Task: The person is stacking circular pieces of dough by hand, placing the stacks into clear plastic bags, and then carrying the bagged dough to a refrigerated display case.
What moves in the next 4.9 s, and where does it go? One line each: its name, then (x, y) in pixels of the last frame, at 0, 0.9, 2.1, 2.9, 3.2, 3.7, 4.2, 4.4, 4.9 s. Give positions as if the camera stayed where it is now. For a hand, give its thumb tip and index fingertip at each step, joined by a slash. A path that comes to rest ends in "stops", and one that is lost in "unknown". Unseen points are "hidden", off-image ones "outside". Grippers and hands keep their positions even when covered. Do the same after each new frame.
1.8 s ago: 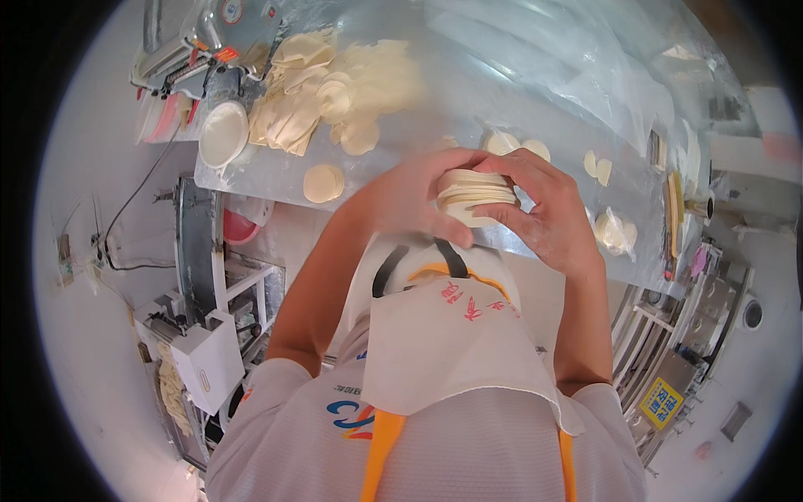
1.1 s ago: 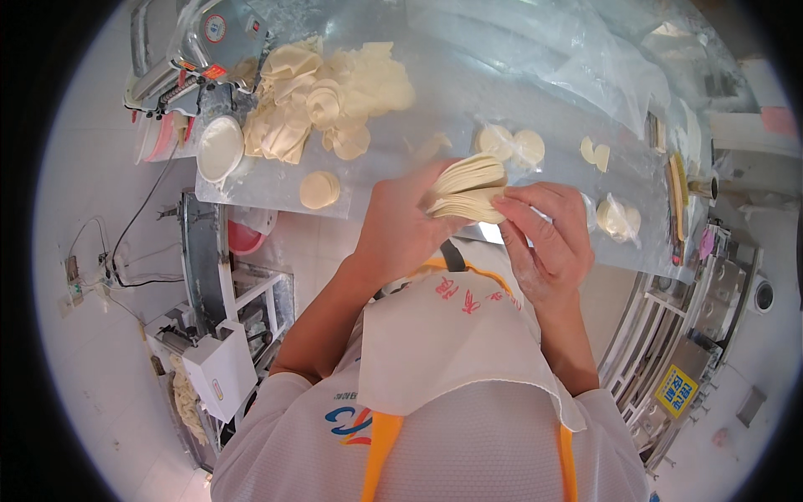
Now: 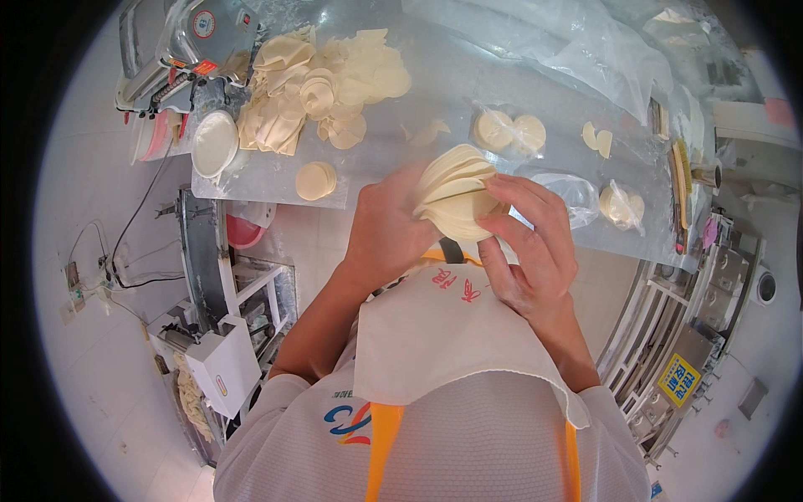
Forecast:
stack of round dough wrappers: (457, 192) (461, 207) (461, 211) (475, 202) (477, 198) (478, 200) (476, 198) (460, 193) (448, 191)
left hand: (460, 215)/(450, 168) (460, 225)/(451, 178) (465, 227)/(458, 190) (438, 218)/(428, 189) (438, 218)/(434, 202) (436, 212)/(433, 196) (442, 195)/(434, 189) (420, 196)/(417, 191) (416, 210)/(415, 207)
right hand: (489, 231)/(493, 214) (487, 237)/(477, 214) (485, 192)/(486, 168) (517, 178)/(469, 170) (519, 180)/(476, 164) (513, 187)/(486, 170) (500, 182)/(477, 169) (467, 180)/(459, 174) (452, 186)/(459, 173)

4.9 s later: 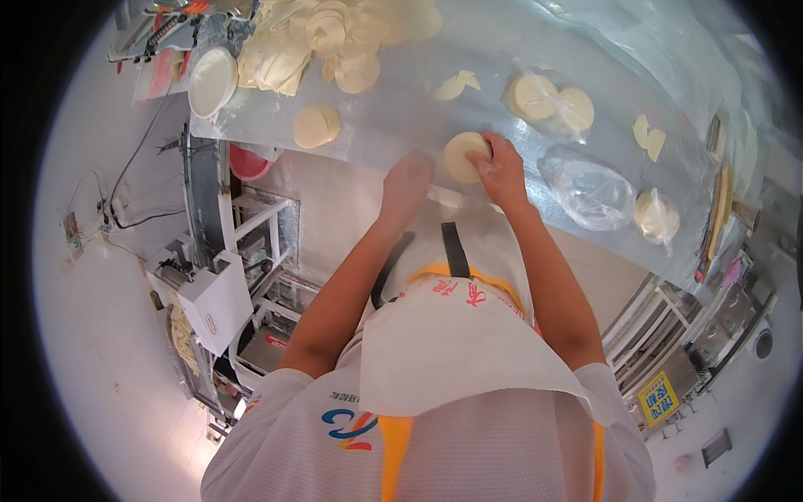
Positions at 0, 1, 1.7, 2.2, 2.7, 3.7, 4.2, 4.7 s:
single round dough wrapper: hidden hidden hidden hidden hidden (535, 180) (536, 201) (524, 188)
left hand: (426, 172)/(426, 168) (453, 168)/(451, 166) (456, 168)/(452, 165) (444, 186)/(446, 164) (474, 202)/(481, 188) (463, 200)/(470, 189) (477, 161)/(471, 149) (460, 158)/(454, 153)
right hand: (471, 152)/(482, 138) (482, 158)/(467, 142) (484, 161)/(471, 147) (495, 185)/(484, 170) (504, 193)/(500, 186) (562, 173)/(556, 168) (560, 197)/(556, 189) (544, 183)/(539, 178)

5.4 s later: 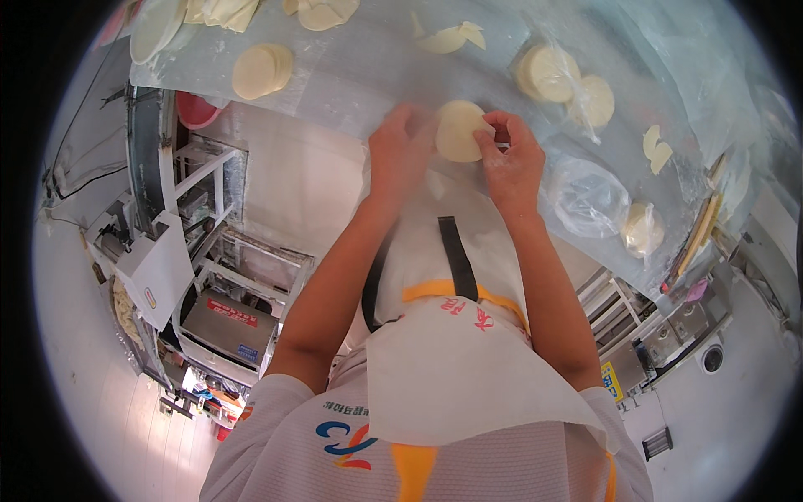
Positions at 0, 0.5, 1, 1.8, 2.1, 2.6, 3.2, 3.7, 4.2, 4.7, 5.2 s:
stack of round dough wrappers: (460, 131) (460, 131) (460, 131) (421, 190) (427, 195) (489, 177) (510, 204) (580, 238) (573, 201) (571, 197) (573, 195)
left hand: (431, 122)/(428, 120) (432, 137)/(424, 131) (429, 139)/(427, 138) (417, 191)/(414, 177) (432, 200)/(422, 173) (497, 164)/(473, 140) (533, 179)/(530, 169) (587, 239)/(583, 203) (568, 200)/(560, 169) (545, 219)/(557, 208) (578, 210)/(592, 198)
right hand: (478, 132)/(488, 120) (484, 132)/(490, 117) (482, 116)/(477, 100) (445, 172)/(442, 161) (479, 145)/(436, 157) (534, 164)/(502, 147) (538, 197)/(525, 187) (596, 246)/(593, 220) (583, 205)/(583, 184) (578, 200)/(586, 182) (583, 197)/(589, 177)

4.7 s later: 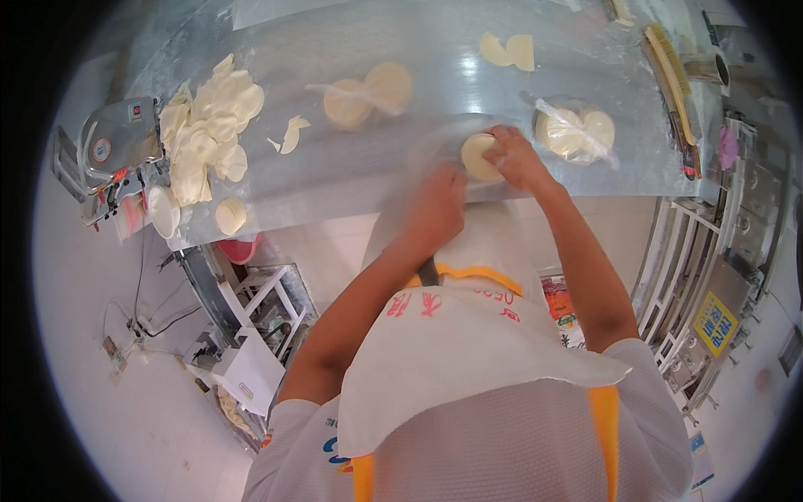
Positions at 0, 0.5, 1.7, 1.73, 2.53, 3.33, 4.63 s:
stack of round dough wrappers: (483, 157) (482, 154) (469, 167) (468, 167) (462, 165) (461, 153) (457, 147)
clear plastic bag: (464, 151) (460, 147) (448, 147) (447, 147) (445, 149) (439, 152) (454, 144)
left hand: (457, 194)/(460, 178) (437, 171)/(430, 154) (401, 135)/(396, 130) (401, 135)/(397, 130) (395, 142)/(389, 137) (409, 183)/(402, 182) (432, 178)/(429, 184)
right hand: (485, 155)/(485, 135) (487, 149)/(483, 128) (481, 168)/(458, 154) (480, 167)/(458, 154) (471, 161)/(446, 154) (465, 147)/(463, 127) (461, 142)/(462, 127)

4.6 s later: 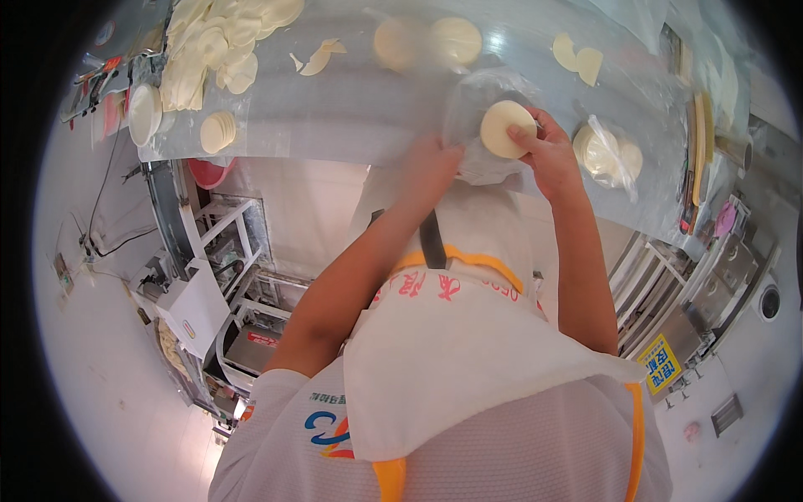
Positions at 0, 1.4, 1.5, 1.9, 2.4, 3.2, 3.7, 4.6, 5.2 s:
stack of round dough wrappers: (508, 129) (489, 157) (489, 157) (488, 144) stops
clear plastic bag: (487, 123) (474, 123) (473, 123) (475, 133) (481, 131) (478, 122) (467, 131) (451, 119) (462, 133)
left hand: (458, 149)/(450, 154) (439, 99)/(447, 84) (439, 98)/(443, 87) (432, 107)/(419, 103) (433, 115)/(421, 113) (426, 115)/(419, 113) (413, 119)/(409, 115) (402, 106)/(389, 102) (220, 164)/(224, 162)
right hand: (510, 125)/(511, 111) (496, 156)/(480, 135) (496, 156)/(478, 135) (521, 143)/(534, 129) (529, 165)/(532, 161) (456, 149)/(458, 129) (463, 159)/(461, 134) (439, 138)/(420, 116) (284, 149)/(279, 133)

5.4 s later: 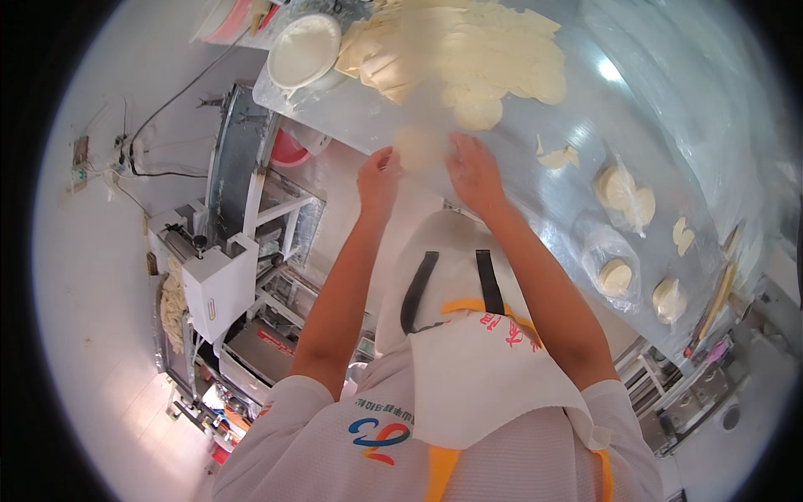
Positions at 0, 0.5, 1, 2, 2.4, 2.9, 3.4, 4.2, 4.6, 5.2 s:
stack of round dough wrappers: (419, 148) (416, 149) (416, 148) (516, 153) (536, 191) (575, 233) (588, 272) (611, 294) (589, 252) (581, 260)
single round dough wrapper: hidden hidden hidden hidden hidden hidden (579, 223) (533, 154) stops
left hand: (396, 154)/(391, 150) (406, 156)/(400, 143) (410, 156)/(404, 142) (447, 160)/(460, 162) (520, 170)/(540, 168) (558, 251)/(575, 209) (565, 246)/(579, 230) (514, 93)/(519, 98) (562, 212)/(575, 213) (569, 265)/(582, 234)
right hand: (452, 156)/(455, 137) (432, 146)/(434, 126) (429, 148)/(430, 133) (523, 154)/(529, 145) (546, 185)/(555, 172) (588, 250)/(609, 235) (588, 282)/(606, 265) (608, 301)/(618, 285) (595, 256)/(598, 238) (608, 253)/(609, 217)

